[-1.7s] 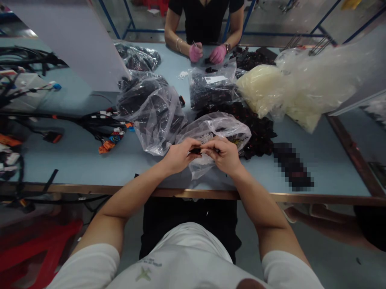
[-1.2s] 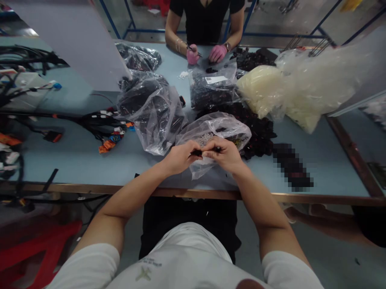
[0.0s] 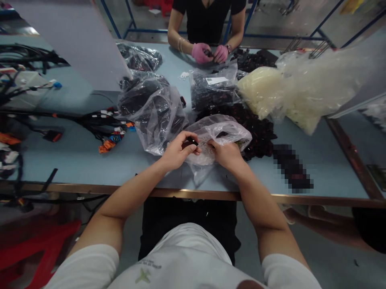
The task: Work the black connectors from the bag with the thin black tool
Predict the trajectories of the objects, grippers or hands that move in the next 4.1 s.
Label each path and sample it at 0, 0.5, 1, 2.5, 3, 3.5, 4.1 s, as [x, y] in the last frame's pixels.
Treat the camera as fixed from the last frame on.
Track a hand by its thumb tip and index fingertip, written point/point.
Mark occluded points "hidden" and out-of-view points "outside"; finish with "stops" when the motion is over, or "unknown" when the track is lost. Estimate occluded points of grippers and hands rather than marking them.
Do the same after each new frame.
thin black tool: hidden [220, 145] [220, 144] [217, 154] [225, 145] [225, 146] [222, 148]
small black connector: [191, 143] [192, 144] [193, 146] [195, 150] stops
left hand: [197, 146]/[195, 139] [199, 148]/[197, 141] [200, 150]/[198, 143] [203, 155]/[202, 144] stops
right hand: [209, 145]/[205, 144] [210, 144]/[205, 144] [207, 142]/[207, 142] [209, 140]/[206, 142] [240, 127]/[219, 143] [211, 144]/[212, 145] [208, 146]/[208, 148]

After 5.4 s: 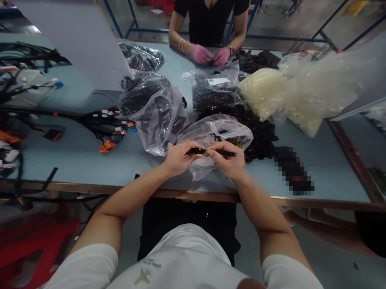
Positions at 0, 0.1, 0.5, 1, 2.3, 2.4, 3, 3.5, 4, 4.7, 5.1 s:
thin black tool: [222, 153] [222, 153] [224, 153] [223, 154] [279, 136] [266, 131] [209, 142] hidden hidden hidden [211, 144]
small black connector: [196, 151] [196, 151] [195, 150] [196, 151] [260, 124] hidden hidden hidden hidden hidden hidden
small black connector: hidden hidden hidden hidden hidden hidden hidden hidden [160, 122] [196, 148] [195, 146]
left hand: [204, 156]/[202, 148] [204, 155]/[202, 148] [203, 154]/[202, 147] [204, 156]/[202, 149] [171, 136]/[171, 132] [151, 119]/[153, 120] [165, 137]/[172, 133] [164, 135]/[169, 130] [159, 125]/[163, 117] [196, 148]/[201, 143] [195, 148]/[199, 143]
right hand: [207, 151]/[207, 153] [207, 152]/[207, 154] [209, 152]/[209, 152] [208, 153]/[207, 153] [261, 128]/[256, 129] [255, 123]/[255, 125] [207, 149]/[202, 151] [210, 147]/[207, 147] [210, 146]/[205, 146] [209, 143]/[204, 139] [205, 142]/[198, 137]

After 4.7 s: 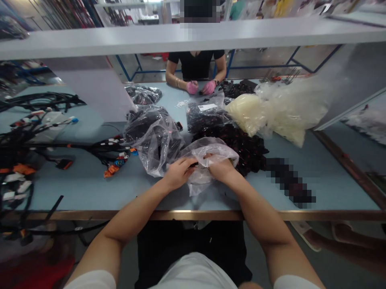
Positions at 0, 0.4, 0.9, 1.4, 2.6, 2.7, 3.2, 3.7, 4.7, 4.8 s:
left hand: [194, 165]/[197, 160] [193, 165]/[196, 160] [192, 163]/[193, 160] [196, 165]/[194, 160] [196, 166]/[193, 163] [197, 165]/[193, 161] [196, 164]/[191, 156] stops
right hand: [205, 159]/[202, 156] [202, 158]/[195, 155] [199, 158]/[195, 158] [197, 160]/[196, 160] [199, 161]/[201, 161] [203, 160]/[202, 161] [205, 161]/[201, 161] [207, 162]/[202, 159] [200, 160]/[197, 162] [199, 161]/[197, 160]

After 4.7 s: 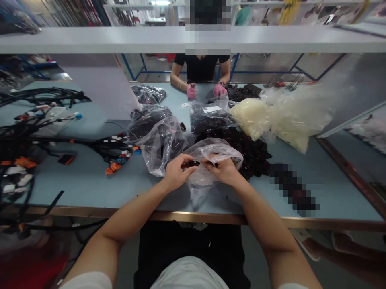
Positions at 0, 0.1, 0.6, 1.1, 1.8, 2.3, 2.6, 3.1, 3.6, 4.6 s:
thin black tool: [213, 164] [213, 164] [216, 161] [215, 162] [214, 164] [217, 164] [220, 163] [218, 164] [217, 171] [216, 170]
left hand: [197, 168]/[192, 161] [197, 168]/[192, 161] [198, 169]/[194, 163] [200, 170]/[194, 163] [202, 173]/[199, 168] [201, 170]/[197, 163] [200, 169]/[197, 163] [201, 170]/[198, 164] stops

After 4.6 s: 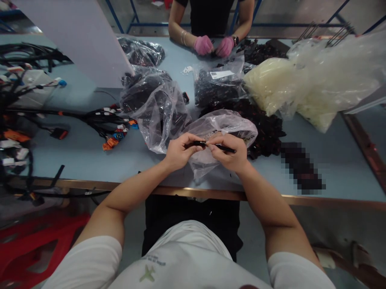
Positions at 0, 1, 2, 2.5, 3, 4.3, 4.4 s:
thin black tool: [221, 148] [223, 147] [238, 148] [270, 136] hidden [226, 139] [226, 139]
small black connector: [198, 144] [197, 143] [217, 149] hidden hidden hidden hidden
left hand: [204, 148]/[202, 142] [203, 148]/[200, 141] [201, 150]/[195, 141] [155, 114]/[157, 113] [164, 132]/[171, 132] [202, 146]/[200, 136] [202, 146]/[200, 137]
right hand: [210, 146]/[207, 147] [212, 145]/[208, 147] [225, 148]/[222, 146] [257, 124]/[251, 127] unknown

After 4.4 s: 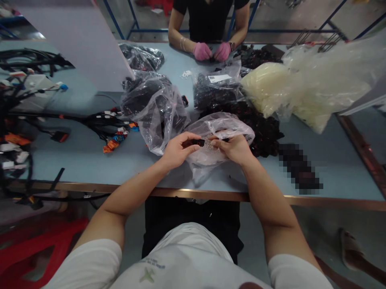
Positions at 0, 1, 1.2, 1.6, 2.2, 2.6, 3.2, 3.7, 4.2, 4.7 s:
thin black tool: [225, 140] [220, 146] [218, 148] [219, 147] [220, 147] [219, 147] [217, 142] [225, 137] [223, 139] [222, 140]
small black connector: [198, 143] [198, 147] [197, 148] [198, 150] [200, 150] [201, 151] [199, 150] [199, 146] stops
left hand: [202, 148]/[199, 139] [199, 151]/[200, 138] [200, 151]/[201, 140] [200, 153]/[202, 142] [203, 153]/[202, 146] [203, 155]/[203, 148] [202, 152]/[199, 146] [202, 149]/[201, 145] [200, 149]/[201, 142] [201, 149]/[198, 139]
right hand: [209, 140]/[210, 141] [208, 142]/[202, 139] [208, 145]/[199, 139] [207, 147]/[200, 140] [207, 146]/[202, 141] [205, 150]/[202, 147] [203, 149]/[205, 146] [210, 138]/[212, 143] [209, 147]/[206, 145] [210, 140]/[207, 139]

